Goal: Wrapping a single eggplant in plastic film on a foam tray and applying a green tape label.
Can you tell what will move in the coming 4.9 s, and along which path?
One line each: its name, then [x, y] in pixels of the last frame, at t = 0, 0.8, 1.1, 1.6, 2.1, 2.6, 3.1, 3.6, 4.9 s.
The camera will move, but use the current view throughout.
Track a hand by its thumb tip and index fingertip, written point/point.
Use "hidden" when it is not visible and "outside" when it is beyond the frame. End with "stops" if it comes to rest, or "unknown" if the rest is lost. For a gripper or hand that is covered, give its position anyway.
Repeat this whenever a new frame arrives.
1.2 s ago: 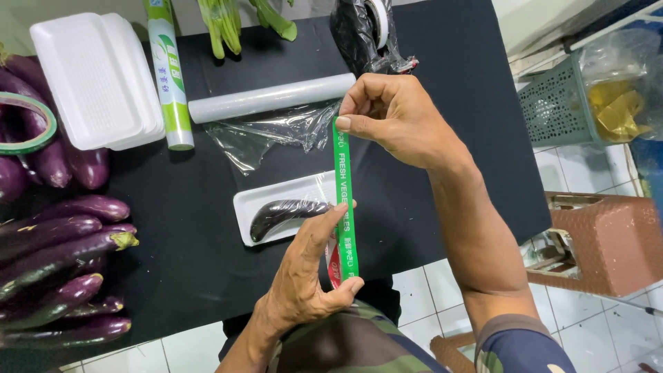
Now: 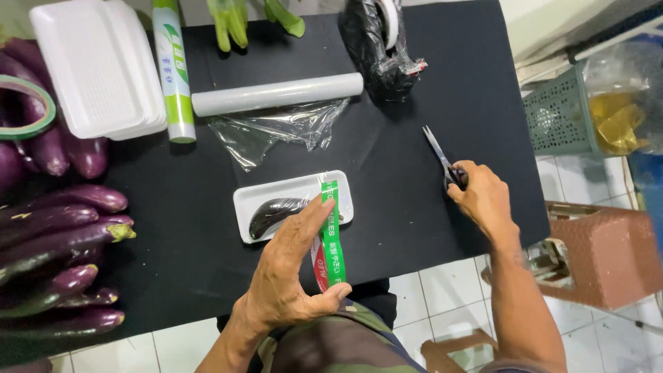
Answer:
green tape roll: [328, 256] [329, 270] [329, 271] [333, 271] [297, 237] [383, 198] [405, 191] stops
black-handled scissors: [446, 166] [395, 259] [397, 256] [401, 263] [438, 160] stops
green tape label strip: [329, 199] [335, 214] [338, 211] [341, 211] [261, 186] [270, 187] [290, 195] [307, 192] [296, 216]
left hand: [347, 286]/[331, 207] [350, 306]/[333, 218] [348, 304]/[336, 218] [352, 300]/[338, 212] [323, 268]/[251, 189] [291, 257]/[245, 179] [280, 274]/[258, 191] [333, 260]/[289, 212] [260, 219]/[254, 206]
right hand: [455, 188]/[455, 170] [421, 306]/[397, 264] [418, 290]/[397, 259] [441, 320]/[382, 244] [448, 194]/[456, 172] [373, 230]/[372, 221] [331, 242]/[326, 229] [316, 185]/[317, 199] [333, 211]/[336, 213]

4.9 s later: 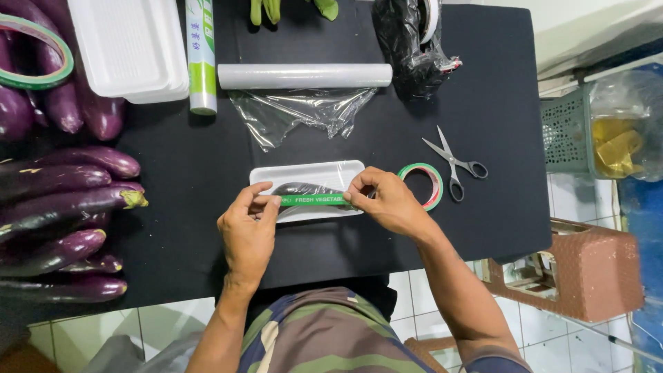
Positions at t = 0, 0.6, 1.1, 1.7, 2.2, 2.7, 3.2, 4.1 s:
green tape label strip: [313, 200] [311, 195] [309, 194] [310, 194] [309, 196] [309, 195] [312, 197] [400, 182]
wrapped foam tray with eggplant: [308, 190] [308, 190] [308, 190] [308, 190] [308, 190] [308, 190] [308, 190] [397, 175]
left hand: [275, 199]/[271, 185] [277, 194]/[271, 182] [284, 203]/[264, 170] [301, 231]/[296, 196] [293, 228]/[282, 195] [304, 228]/[293, 193] [283, 230]/[271, 197] [285, 220]/[273, 191]
right hand: [351, 198]/[354, 201] [345, 193]/[351, 197] [343, 193]/[357, 167] [305, 226]/[300, 195] [322, 223]/[322, 194] [315, 227]/[323, 195] [340, 221]/[348, 192] [469, 184]/[446, 177]

